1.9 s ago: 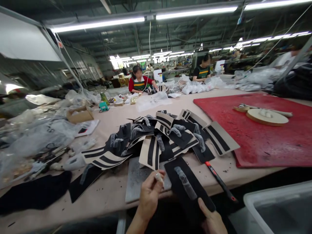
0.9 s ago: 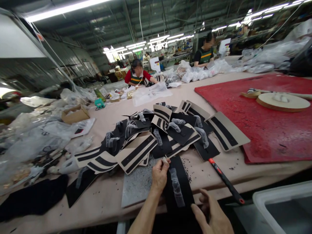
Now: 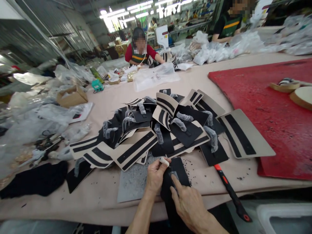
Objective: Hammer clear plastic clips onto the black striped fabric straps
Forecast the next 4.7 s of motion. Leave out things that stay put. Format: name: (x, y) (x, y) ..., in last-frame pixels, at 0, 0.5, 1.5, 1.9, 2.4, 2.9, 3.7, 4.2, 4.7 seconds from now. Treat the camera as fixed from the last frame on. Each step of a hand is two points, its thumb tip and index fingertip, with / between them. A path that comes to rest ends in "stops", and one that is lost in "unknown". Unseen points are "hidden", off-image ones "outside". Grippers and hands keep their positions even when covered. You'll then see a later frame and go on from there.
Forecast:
claw hammer with red and black handle: (228, 185) (228, 185) (228, 185) (229, 185) (240, 181) (300, 179) (216, 213) (246, 220) (215, 201)
small white-wrapped metal punch: (164, 162) (167, 163) (169, 165) (170, 166) (169, 165) (169, 165) (172, 168) stops
black striped fabric panel with wrapped handle: (176, 189) (176, 188) (176, 194) (177, 197) stops
left hand: (167, 163)/(168, 161) (169, 165)/(170, 163) (171, 169)/(173, 166) (172, 171)/(175, 169) (172, 170)/(174, 168) (172, 170)/(174, 169) (172, 172)/(176, 172) stops
right hand: (175, 189)/(172, 176) (175, 189)/(174, 176) (175, 189)/(179, 178) (222, 180)/(223, 177) (231, 174)/(230, 173) (270, 173)/(267, 169) (208, 195)/(212, 201) (218, 198)/(217, 199) (210, 186)/(212, 193)

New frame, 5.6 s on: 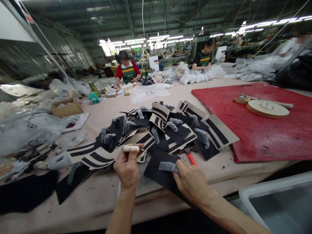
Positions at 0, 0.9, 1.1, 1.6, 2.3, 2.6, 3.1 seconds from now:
claw hammer with red and black handle: (195, 164) (195, 164) (195, 164) (195, 164) (195, 164) (205, 179) (217, 182)
small white-wrapped metal punch: (131, 149) (164, 165) (165, 164) (165, 165) (167, 167) (167, 164) (169, 166)
black striped fabric panel with wrapped handle: (172, 175) (173, 191) stops
left hand: (139, 149)/(139, 148) (166, 166)/(168, 165) (166, 166)/(169, 165) (167, 166)/(169, 166) (169, 170)/(172, 168) stops
right hand: (177, 172)/(178, 172) (168, 192)/(172, 178) (168, 193)/(172, 178) (169, 193)/(173, 177) (188, 178)/(190, 172) (199, 177)/(196, 173) (210, 178)/(213, 187)

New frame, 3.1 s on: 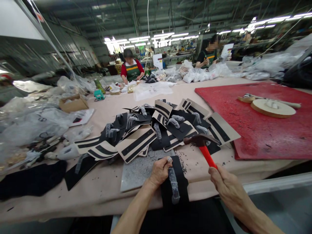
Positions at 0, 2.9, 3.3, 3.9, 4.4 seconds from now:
claw hammer with red and black handle: (213, 166) (200, 167) stops
small white-wrapped metal punch: (169, 160) (159, 156) (142, 163) (162, 155) (161, 156)
black striped fabric panel with wrapped handle: (136, 143) (140, 131) (179, 177) (173, 184) (169, 180)
left hand: (169, 164)/(174, 162) (163, 156)/(164, 158) (145, 161)/(146, 161) (165, 155)/(166, 155) (163, 156)/(163, 156)
right hand: (208, 170)/(211, 179) (147, 135)/(146, 135) (191, 188)/(192, 184) unknown

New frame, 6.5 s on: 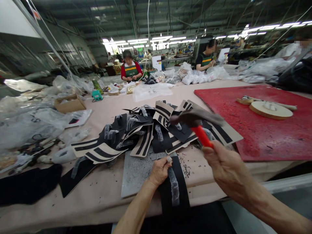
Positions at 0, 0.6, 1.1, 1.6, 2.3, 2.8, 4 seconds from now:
claw hammer with red and black handle: (209, 147) (211, 172) (211, 176) (211, 176) (211, 176) (211, 176) (214, 166)
small white-wrapped metal punch: (169, 160) (169, 161) (161, 154) (161, 156) (170, 163) (171, 163) (174, 166)
black striped fabric panel with wrapped handle: (174, 186) (174, 186) (172, 190) (180, 191) (178, 189) (180, 189) (180, 194)
left hand: (170, 164)/(173, 165) (170, 165)/(174, 165) (164, 156)/(164, 157) (165, 158)/(164, 158) (172, 164)/(173, 164) (174, 166)/(175, 166) (174, 170)/(178, 169)
right hand: (201, 156)/(203, 162) (206, 165)/(208, 172) (176, 196)/(169, 193) (179, 188)/(182, 173) (175, 192)/(176, 178) (176, 194)/(177, 178) (214, 174)/(216, 178)

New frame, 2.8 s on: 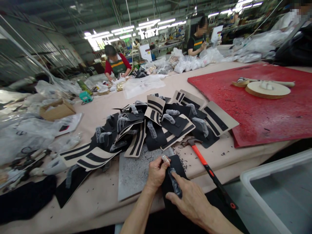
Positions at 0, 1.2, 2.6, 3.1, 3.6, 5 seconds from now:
claw hammer with red and black handle: (207, 168) (206, 160) (202, 166) stops
small white-wrapped metal punch: (166, 159) (168, 162) (151, 155) (160, 159) (160, 158) (149, 155)
black striped fabric panel with wrapped handle: (176, 184) (177, 189) (182, 193) (154, 190) (119, 186) hidden
black striped fabric panel with wrapped handle: (174, 123) (174, 123) (174, 123) (174, 123) (174, 123) (177, 179)
left hand: (168, 162)/(170, 161) (169, 165)/(173, 165) (153, 154)/(154, 154) (163, 159)/(164, 162) (160, 157)/(164, 164) (151, 155)/(149, 151)
right hand: (172, 190)/(173, 173) (206, 170)/(210, 173) (190, 174)/(184, 171) unknown

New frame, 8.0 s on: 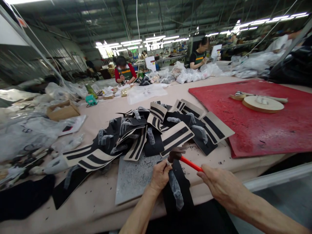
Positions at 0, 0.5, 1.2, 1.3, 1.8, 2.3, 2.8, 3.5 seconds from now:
claw hammer with red and black handle: (200, 170) (205, 173) (205, 173) (205, 173) (205, 173) (205, 173) (205, 174) (196, 178)
small white-wrapped metal punch: (169, 164) (168, 163) (147, 156) (158, 160) (163, 164) (164, 164) (165, 165) (168, 169)
left hand: (169, 167)/(173, 167) (169, 167)/(173, 166) (151, 155)/(151, 155) (162, 160)/(162, 160) (165, 164)/(165, 164) (167, 165)/(168, 165) (167, 169)/(171, 168) (168, 170)/(171, 172)
right hand: (198, 174)/(203, 180) (191, 182)/(179, 172) (177, 185)/(176, 175) (176, 189)/(174, 178) (173, 189)/(172, 181) (171, 191)/(170, 180) (205, 176)/(203, 173) (197, 177)/(199, 181)

